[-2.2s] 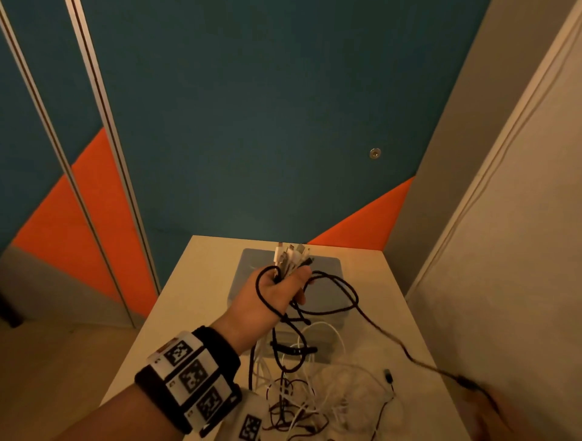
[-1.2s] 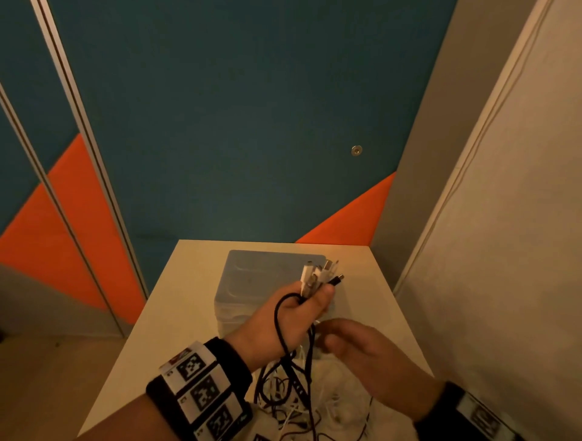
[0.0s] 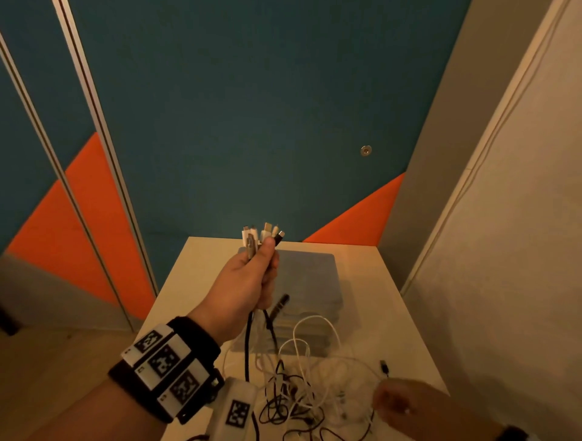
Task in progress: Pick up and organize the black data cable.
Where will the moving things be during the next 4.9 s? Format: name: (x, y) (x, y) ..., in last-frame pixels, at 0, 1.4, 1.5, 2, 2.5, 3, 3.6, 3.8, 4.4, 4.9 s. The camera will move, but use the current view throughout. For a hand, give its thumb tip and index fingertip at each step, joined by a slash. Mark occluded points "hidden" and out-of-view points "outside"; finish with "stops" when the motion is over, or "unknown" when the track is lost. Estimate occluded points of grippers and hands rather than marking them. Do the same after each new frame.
bundle of black and white cables: (260, 247) (276, 289) (275, 288) (251, 300) (260, 289) (293, 264) (263, 251) (263, 253) (299, 277) (290, 280)
thin black data cable: (370, 421) (370, 421) (370, 421) outside (378, 396) (335, 328) (309, 323) (320, 334) (347, 394) (324, 411)
thick black cable with orange tag: (248, 350) (268, 419) (266, 418) (252, 421) (256, 405) (303, 376) (291, 368) (287, 374) (290, 393) (283, 401)
left hand: (272, 238)/(271, 267) (306, 296)/(278, 314) (304, 296)/(274, 314) (275, 306)/(252, 331) (283, 294)/(261, 320) (324, 261)/(333, 268) (281, 233)/(288, 268) (279, 235)/(283, 273) (328, 288)/(312, 306) (320, 294)/(307, 312)
right hand: (372, 408)/(372, 413) (354, 319)/(344, 318) (370, 333)/(361, 334) (381, 381)/(391, 389) (410, 347)/(410, 338) (338, 268)/(336, 268) (306, 342)/(299, 350) (322, 362)/(315, 372) (311, 269)/(311, 258) (306, 260)/(305, 259)

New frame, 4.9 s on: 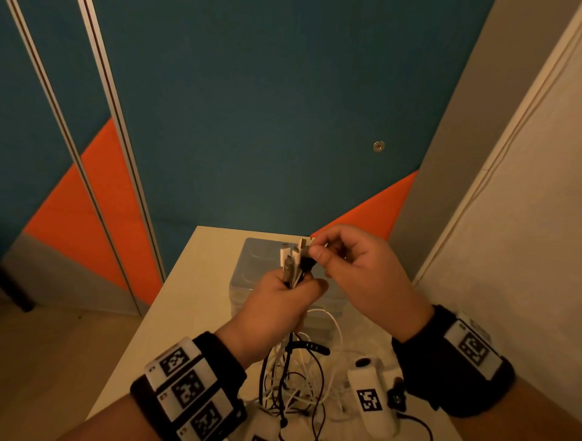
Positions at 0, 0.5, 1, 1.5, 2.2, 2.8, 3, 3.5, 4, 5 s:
bundle of black and white cables: (295, 268) (269, 260) (256, 265) (266, 257) (253, 257) (287, 254) (288, 255) (241, 217) (246, 218) (281, 228)
thin black data cable: (321, 382) (302, 405) hidden hidden hidden hidden hidden hidden hidden hidden
white data cable: (329, 315) (307, 313) (305, 304) (305, 257) (320, 247) (315, 248) (311, 260) (306, 300) (313, 337) (356, 266)
thick black cable with orange tag: (282, 386) (256, 403) (239, 397) (263, 382) (249, 365) (285, 370) (286, 369) (280, 340) (247, 337) (278, 356)
left hand: (324, 284)/(310, 302) (298, 281)/(267, 291) (283, 280)/(253, 296) (298, 263)/(299, 270) (275, 254)/(275, 261) (309, 249)/(317, 258) (311, 253)/(324, 257) (253, 195)/(270, 222) (283, 223)/(266, 235) (307, 225)/(315, 250)
right hand: (312, 249)/(311, 248) (314, 320)/(315, 327) (304, 297)/(296, 307) (322, 254)/(308, 266) (376, 293)/(363, 268) (315, 254)/(318, 277) (314, 259)/(310, 277) (311, 315)/(316, 325) (351, 314)/(352, 337) (328, 319)/(321, 322)

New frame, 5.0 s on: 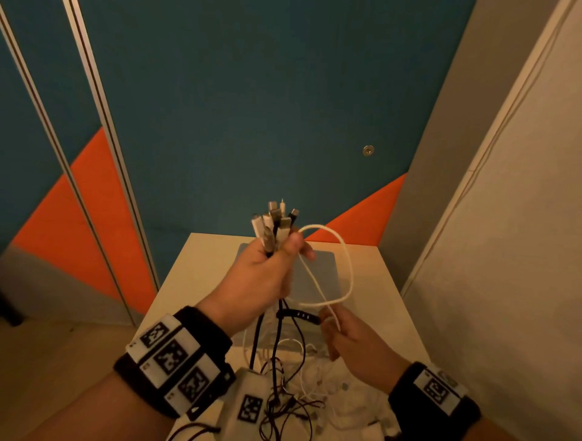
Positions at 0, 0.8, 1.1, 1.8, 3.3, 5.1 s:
bundle of black and white cables: (274, 234) (279, 249) (258, 237) (338, 303) (277, 242) (223, 280)
white data cable: (348, 268) (335, 293) (334, 277) (404, 299) (363, 389) hidden
thick black cable with orange tag: (275, 359) (288, 376) (285, 365) (299, 403) (269, 369) outside
left hand: (300, 230)/(308, 254) (302, 255)/(310, 257) (277, 233)/(286, 252) (360, 324)/(353, 329) (294, 244)/(301, 262) (245, 286)/(255, 314)
right hand: (323, 322)/(317, 325) (367, 250)/(355, 265) (407, 288)/(394, 293) (356, 256)/(356, 246) (435, 294)/(426, 312) (268, 417)/(272, 412)

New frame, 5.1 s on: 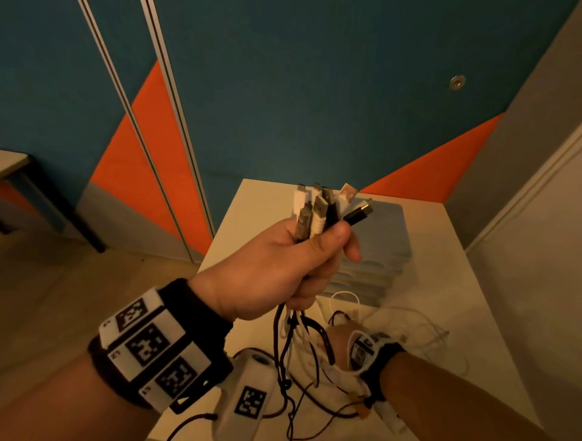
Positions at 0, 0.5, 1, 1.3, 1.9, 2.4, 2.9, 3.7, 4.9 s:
bundle of black and white cables: (318, 218) (332, 186) (352, 194) (354, 202) (346, 206) (329, 197) (383, 204) (313, 108) (316, 139)
thick black cable with orange tag: (286, 382) (314, 385) (327, 382) (315, 390) (338, 402) (388, 396) (445, 362) (373, 379) (333, 378)
left hand: (345, 226)/(356, 259) (354, 186)/(371, 226) (370, 203)/(387, 239) (373, 210)/(390, 243) (369, 207)/(378, 237) (352, 197)/(359, 220) (418, 209)/(420, 223) (303, 41)/(333, 103) (356, 152)/(324, 174)
right hand: (323, 356)/(327, 353) (382, 320)/(382, 324) (373, 388)/(376, 390) (355, 398)/(362, 397) (405, 386)/(397, 374) (559, 252)/(566, 241) (420, 240)/(421, 216) (406, 315)/(400, 320) (412, 246)/(406, 251)

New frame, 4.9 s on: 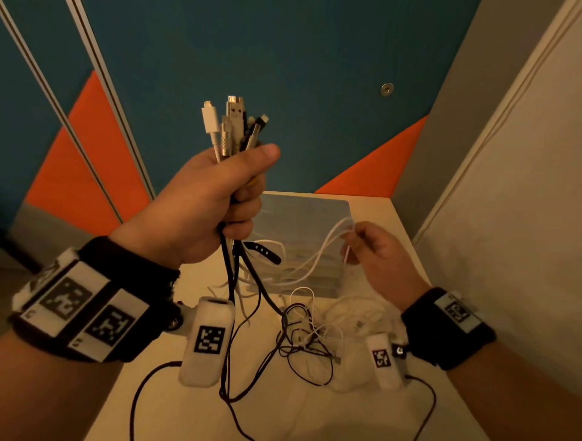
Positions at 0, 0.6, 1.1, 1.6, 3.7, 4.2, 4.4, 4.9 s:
bundle of black and white cables: (233, 141) (218, 127) (205, 114) (326, 221) hidden (252, 114) (309, 190) (350, 238)
thick black cable with orange tag: (264, 350) (265, 345) (265, 342) (329, 345) hidden (302, 295) (276, 291) (336, 337)
long thin black cable: (303, 344) (303, 344) (303, 344) (352, 296) hidden (337, 305) (349, 289) (350, 287)
right hand: (347, 234)/(341, 239) (294, 372)/(281, 336) (320, 272)/(314, 289) (353, 207)/(348, 222) unknown

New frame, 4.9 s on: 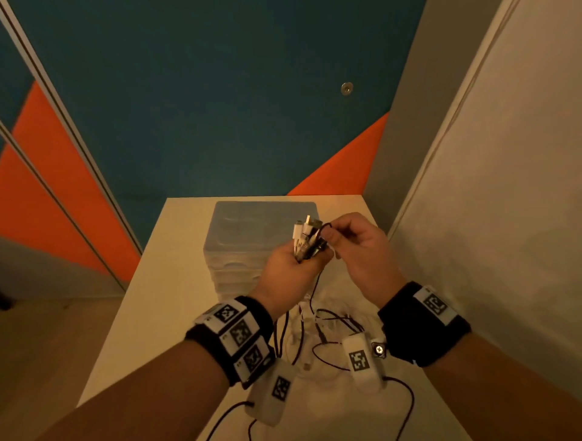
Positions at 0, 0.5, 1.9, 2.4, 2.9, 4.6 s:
bundle of black and white cables: (307, 243) (262, 171) (273, 214) (204, 186) (211, 196) (191, 184)
thick black cable with orange tag: (298, 346) (289, 314) (274, 358) (236, 353) (236, 383) (250, 391)
long thin black cable: (315, 291) (298, 258) (307, 253) (266, 362) (240, 351) (246, 117)
left hand: (330, 250)/(324, 259) (289, 155)/(280, 183) (289, 237)/(301, 224) (237, 208)/(240, 200) (239, 236)/(243, 224) (235, 184)/(235, 197)
right hand: (324, 230)/(325, 227) (302, 317)/(299, 323) (316, 272)/(311, 282) (370, 381)/(364, 382) (391, 370)/(375, 336) (221, 296)/(193, 220)

